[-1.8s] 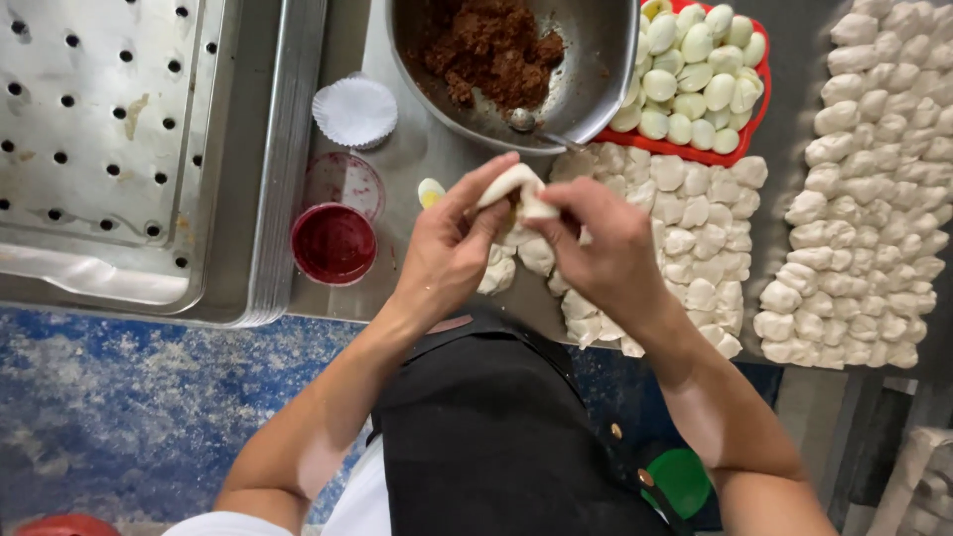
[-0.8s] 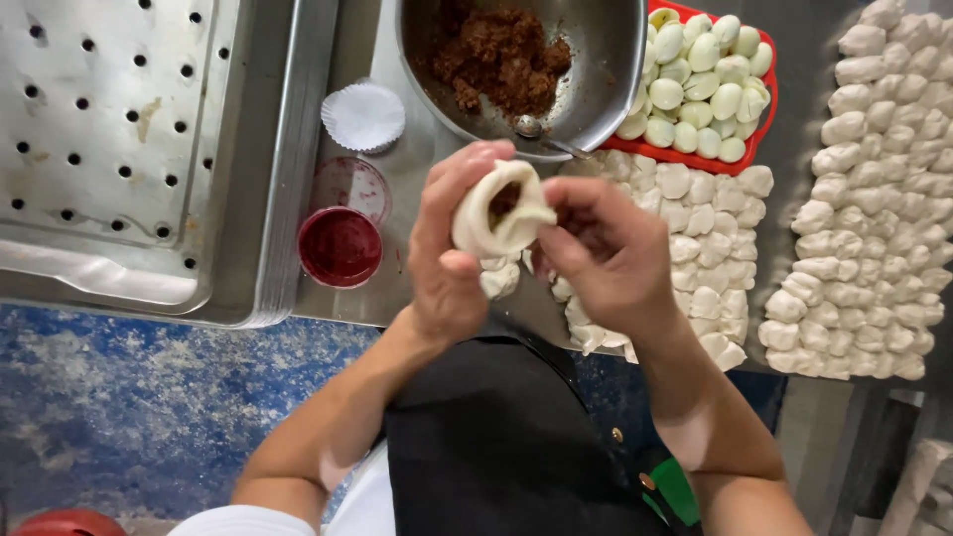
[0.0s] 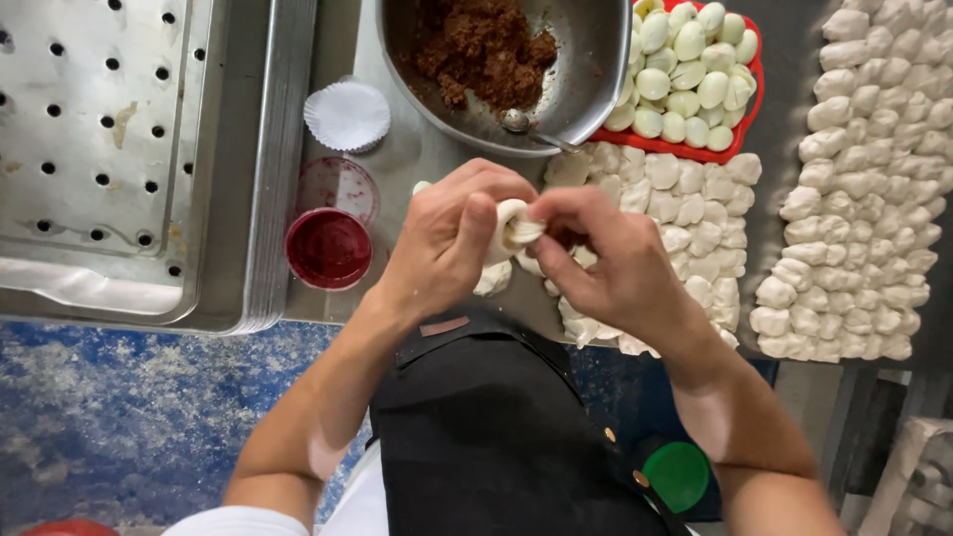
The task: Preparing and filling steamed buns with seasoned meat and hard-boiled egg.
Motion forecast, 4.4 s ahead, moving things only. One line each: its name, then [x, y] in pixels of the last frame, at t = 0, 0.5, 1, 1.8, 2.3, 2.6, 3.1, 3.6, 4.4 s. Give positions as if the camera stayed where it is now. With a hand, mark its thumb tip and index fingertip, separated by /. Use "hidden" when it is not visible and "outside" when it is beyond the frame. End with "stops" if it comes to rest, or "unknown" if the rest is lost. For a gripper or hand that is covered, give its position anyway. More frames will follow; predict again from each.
white filled bun: [512, 228] [505, 218] [500, 197] [489, 203] [494, 213] [496, 217] [505, 245] [464, 234] [207, 175]
white paper liner: hidden hidden hidden hidden hidden hidden hidden [448, 224] [222, 189]
small bunch of white paper liners: hidden hidden hidden hidden hidden [251, 27] [412, 253] [384, 261] [384, 261]
left hand: [486, 197]/[529, 202] [491, 166]/[537, 189] [462, 148]/[520, 164] [443, 173]/[487, 167] [363, 157]/[344, 128] [345, 136]/[343, 123] [420, 263]/[426, 261] [402, 253]/[388, 246] [414, 273]/[394, 245]
right hand: [535, 239]/[541, 205] [531, 229]/[536, 198] [530, 212]/[537, 187] [512, 218]/[516, 188] [474, 233]/[487, 182] [479, 237]/[492, 189] [493, 261]/[505, 224] [452, 259]/[460, 219] [186, 236]/[161, 125]

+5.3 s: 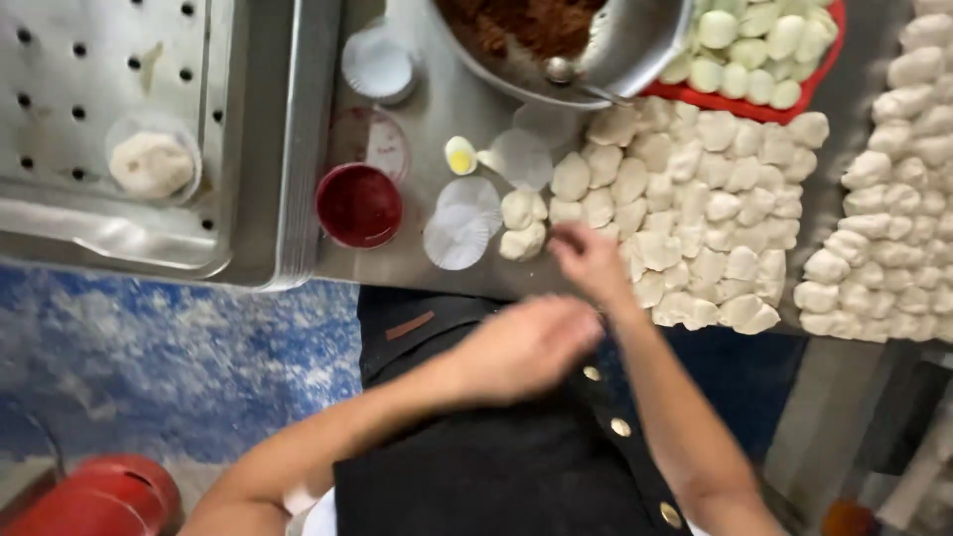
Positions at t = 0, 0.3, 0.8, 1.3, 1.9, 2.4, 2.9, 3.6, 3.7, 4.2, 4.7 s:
white bun dough piece: [521, 243] [547, 263] [561, 311] [624, 329] [464, 261] [502, 224] [517, 143] [525, 152] [527, 151] [551, 157] [555, 161]
metal spoon: [578, 82] [578, 82] [578, 82] [578, 82] [578, 82] [601, 85] [580, 50] [567, 61] [583, 59] [577, 88] [566, 79]
small bunch of white paper liners: [460, 228] [505, 223] [485, 223] stops
left hand: [590, 331]/[592, 328] [524, 243]/[515, 228] [547, 219]/[597, 223] [603, 181]/[729, 128] [505, 257]/[508, 240] [494, 195]/[518, 200] [511, 126]/[518, 112] [527, 141]/[537, 132] [529, 140]/[540, 131] [555, 149]/[564, 141] [561, 150]/[571, 146]
right hand: [552, 246]/[557, 226] [548, 270]/[563, 253] [578, 310]/[576, 296] [657, 308]/[912, 310] [524, 254]/[529, 247] [618, 111]/[631, 113] [599, 83]/[594, 69] [592, 77]/[590, 81] [611, 77]/[587, 63] [611, 106]/[598, 101] [595, 97]/[580, 85]

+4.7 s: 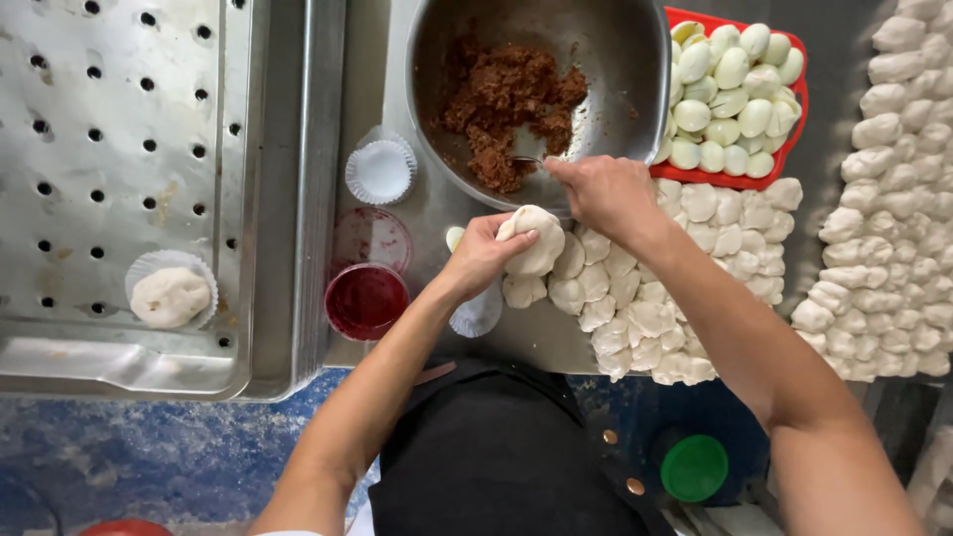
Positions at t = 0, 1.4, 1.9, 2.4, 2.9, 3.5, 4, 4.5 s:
white bun dough piece: [532, 240] [520, 247] [517, 255] [513, 244] [518, 243] [468, 166] [496, 245] [489, 227]
metal spoon: [533, 161] [541, 154] [534, 162] [525, 182] [547, 176] [558, 190] [527, 168] [541, 153]
left hand: [536, 234]/[545, 223] [522, 241]/[532, 227] [522, 247]/[530, 242] [519, 236]/[527, 231] [505, 230]/[523, 222] [442, 156]/[465, 143] [496, 244]/[504, 222] [489, 227]/[497, 202]
right hand: [563, 178]/[547, 164] [561, 168]/[549, 161] [560, 180]/[551, 182] [549, 201]/[537, 195] [582, 202]/[560, 187] [585, 230]/[576, 201] [537, 189]/[529, 178] [561, 157]/[546, 148]

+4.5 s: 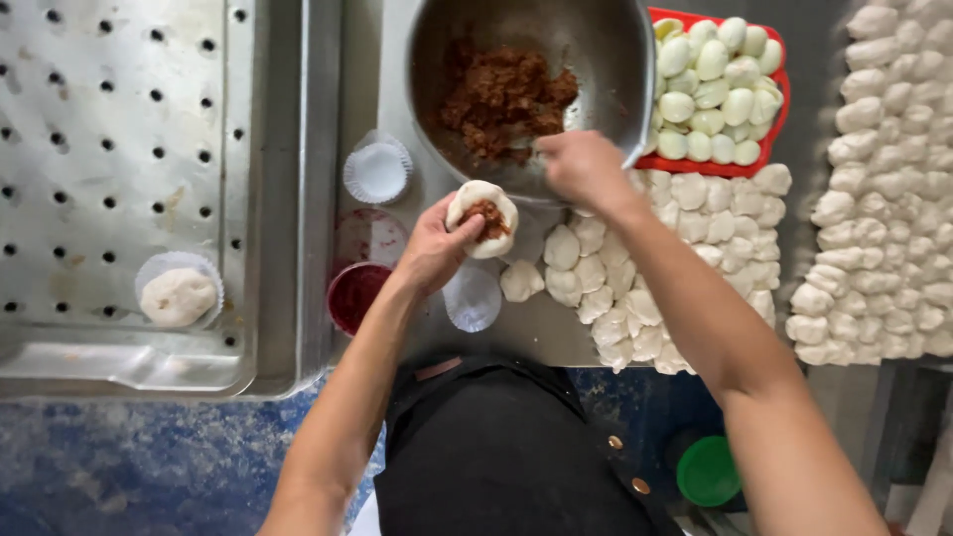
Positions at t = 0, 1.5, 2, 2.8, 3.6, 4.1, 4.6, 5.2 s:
white bun dough piece: [482, 219] [489, 179] [491, 172] [421, 241] [428, 235] [436, 228] [445, 247] [470, 287]
metal spoon: [530, 147] [542, 155] [556, 170] stops
hard-boiled egg half: hidden hidden hidden [448, 224] [478, 229] [483, 232] [457, 240] [470, 274]
left hand: [482, 218]/[489, 195] [490, 166]/[488, 149] [478, 158]/[492, 140] [418, 230]/[422, 215] [427, 220]/[433, 210] [431, 214]/[441, 204] [451, 244]/[454, 221] [462, 272]/[481, 242]
right hand: [550, 150]/[535, 142] [566, 209]/[565, 177] [575, 215]/[570, 209] [447, 236]/[453, 214] [477, 233]/[477, 215] [487, 229]/[484, 214] [467, 270]/[469, 250] [499, 277]/[499, 257]

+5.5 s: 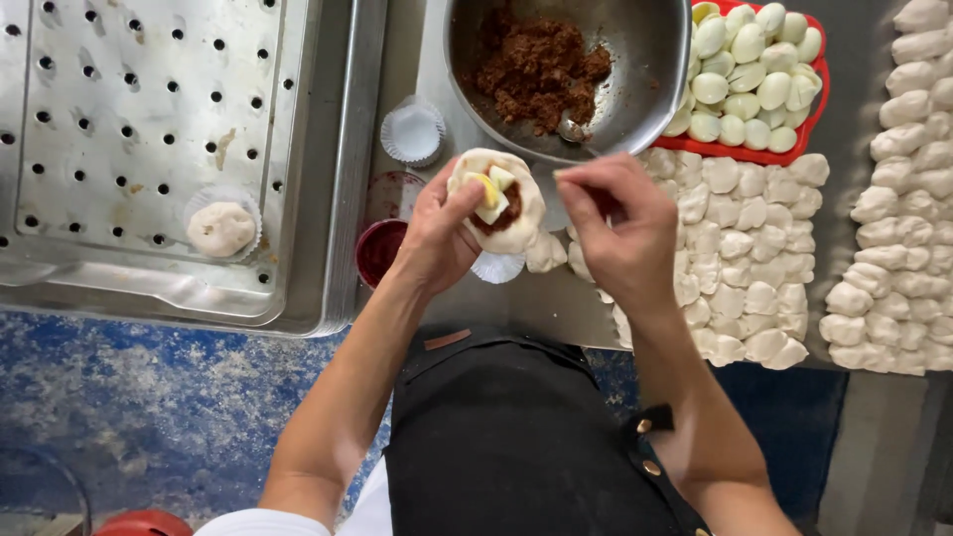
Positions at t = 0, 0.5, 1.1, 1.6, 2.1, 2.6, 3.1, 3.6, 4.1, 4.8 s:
white bun dough piece: [496, 201] [516, 202] [542, 244] [544, 247] [544, 253] [531, 217] [528, 212] [538, 217] [517, 232] [520, 242]
hard-boiled egg half: [488, 195] [515, 203] [535, 248] [538, 238] hidden hidden hidden hidden hidden hidden
left hand: [476, 182]/[496, 160] [526, 214]/[516, 166] [546, 261]/[555, 204] [551, 252]/[565, 215] [550, 257]/[566, 227] [535, 221]/[538, 171] [516, 209]/[509, 166] [514, 224]/[538, 179] [490, 244]/[525, 196] [501, 200]/[558, 206]
right hand: [554, 195]/[551, 188] [549, 228]/[561, 218] [586, 250]/[599, 215] [566, 260]/[589, 225] [555, 256]/[559, 243] [549, 227]/[571, 216] [545, 230]/[552, 212] [537, 234]/[547, 191] [542, 242]/[548, 223] [541, 254]/[549, 221]

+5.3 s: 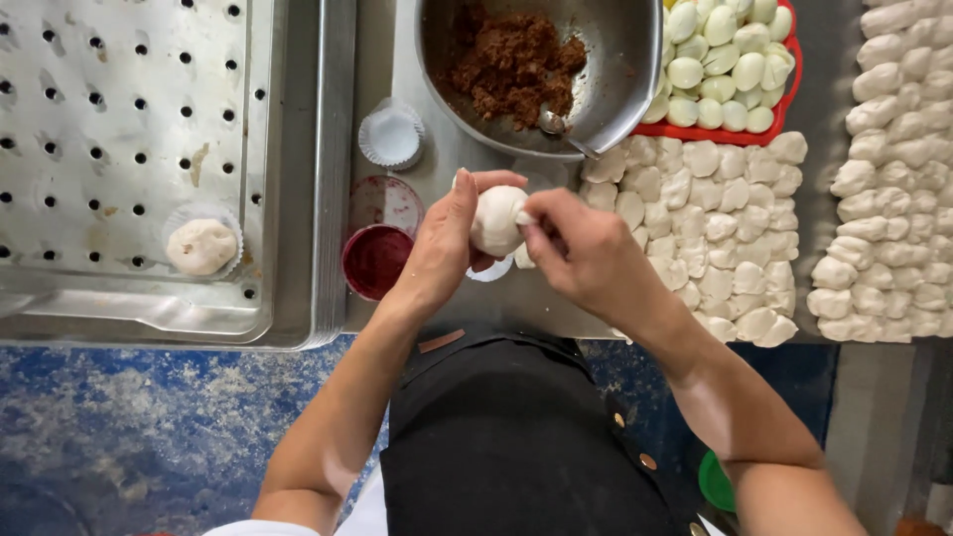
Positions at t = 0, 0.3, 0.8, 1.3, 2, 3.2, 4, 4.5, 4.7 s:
white bun dough piece: [499, 220] [501, 218] [514, 194] [548, 209] [528, 291] hidden [543, 290] stops
white bun dough piece: [524, 256] [524, 256] [524, 256] [524, 256] [524, 256] [477, 272] [531, 235] [485, 246] [493, 239]
metal spoon: [567, 136] [567, 136] [567, 136] [567, 136] [567, 136] [567, 136] [560, 130] [556, 127] [547, 141]
left hand: [460, 175]/[520, 188] [464, 181]/[519, 185] [483, 158]/[522, 152] [436, 185]/[438, 156] [529, 284]/[536, 273] [442, 190]/[522, 188] [494, 136]/[559, 94] [499, 264]/[501, 259] [487, 226]/[502, 232]
right hand: [526, 227]/[531, 210] [524, 226]/[528, 211] [538, 208]/[545, 195] [536, 227]/[547, 184] [534, 306]/[536, 269] [461, 363]/[479, 320] [563, 223]/[568, 165] [552, 137]/[559, 130] [545, 162]/[567, 160]

